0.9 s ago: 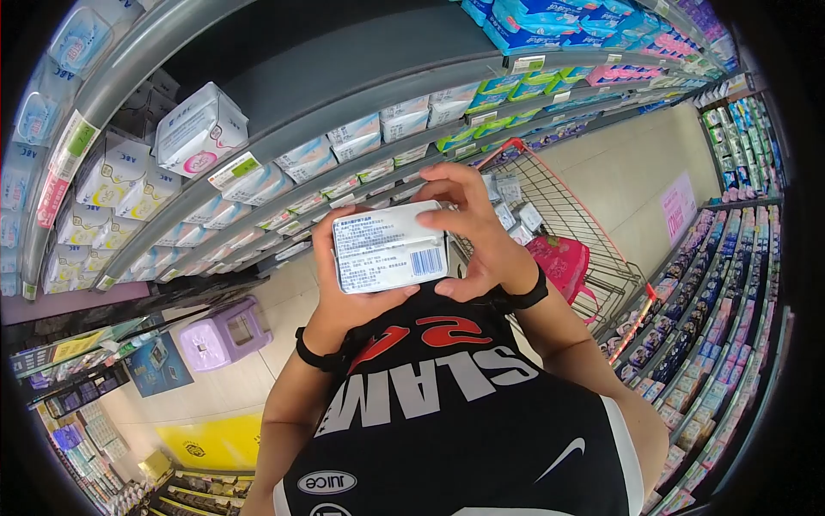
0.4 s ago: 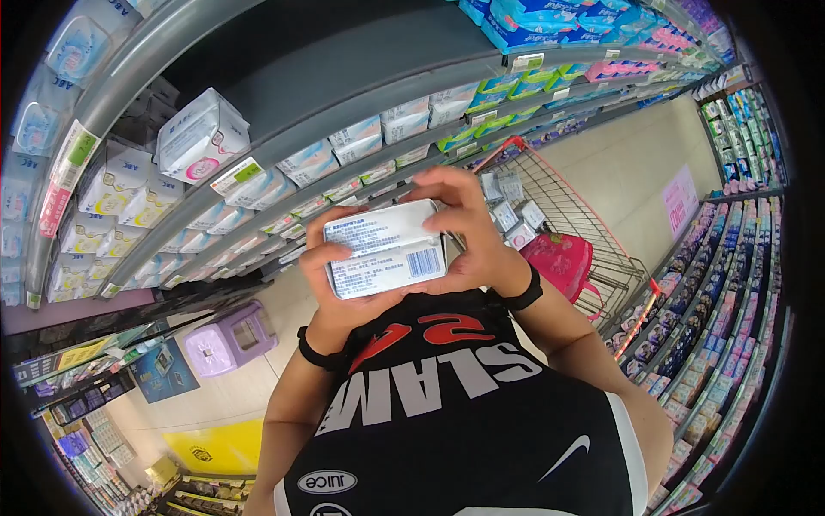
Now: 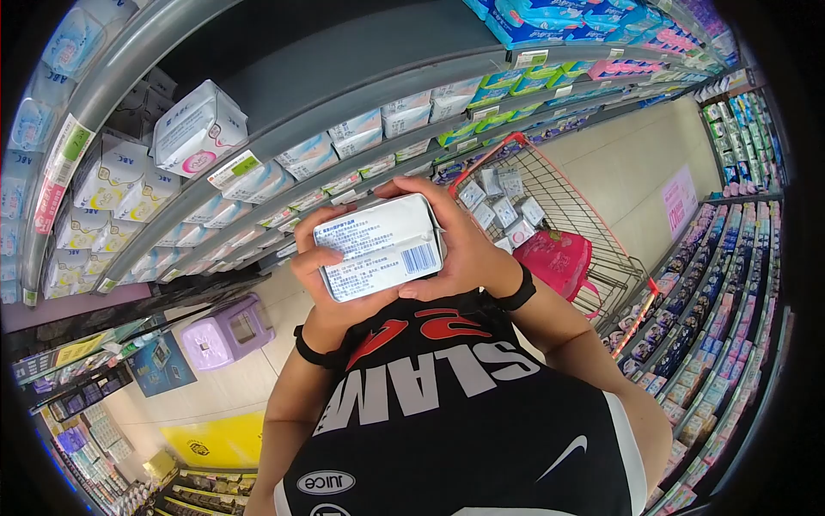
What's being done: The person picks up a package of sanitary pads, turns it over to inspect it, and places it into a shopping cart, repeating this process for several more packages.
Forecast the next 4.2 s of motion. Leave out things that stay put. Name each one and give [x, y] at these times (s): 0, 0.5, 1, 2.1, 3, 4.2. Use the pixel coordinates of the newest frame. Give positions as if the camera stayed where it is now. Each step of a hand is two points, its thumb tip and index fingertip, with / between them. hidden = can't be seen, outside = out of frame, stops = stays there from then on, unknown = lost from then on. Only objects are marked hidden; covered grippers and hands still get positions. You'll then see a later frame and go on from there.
white and blue sanitary pad package: [379, 248] [381, 246] [384, 257] [374, 225] [385, 216] [412, 225]
left hand: [412, 277]/[336, 250] [412, 277]/[339, 249] [359, 260]/[350, 213] [388, 264]/[325, 193] [395, 254]/[335, 190] [405, 264]/[344, 227]
right hand: [402, 292]/[395, 179] [404, 289]/[395, 178] [426, 263]/[405, 198] [416, 228]/[402, 182] [419, 219]/[408, 179] [431, 261]/[445, 228]

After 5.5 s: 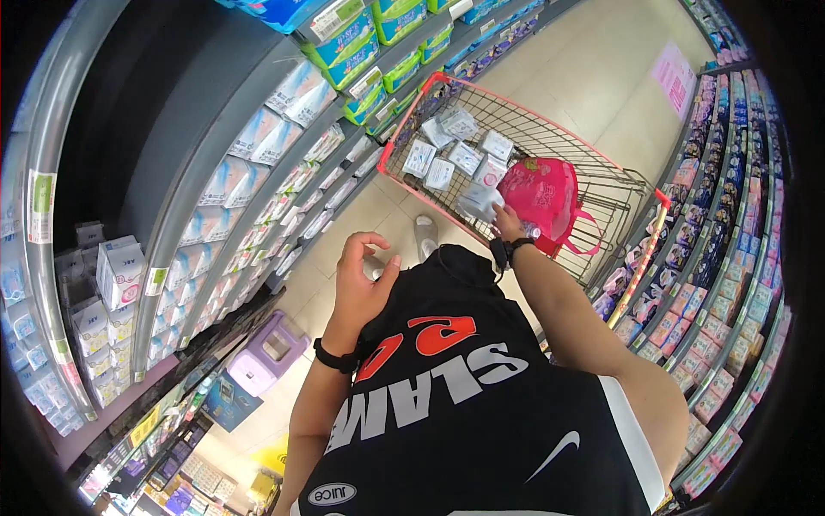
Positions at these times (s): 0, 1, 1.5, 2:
white and blue sanitary pad package: [480, 201] [374, 266] stops
red-trimmed wire shopping cart: [522, 181] [473, 243] [441, 281] [420, 277]
left hand: [395, 259]/[382, 242] [331, 370]/[324, 358] [293, 395]/[287, 386] [283, 369]/[276, 358]
right hand: [493, 201]/[495, 203] [412, 258]/[420, 255] [372, 283]/[387, 280] [361, 292]/[367, 291]

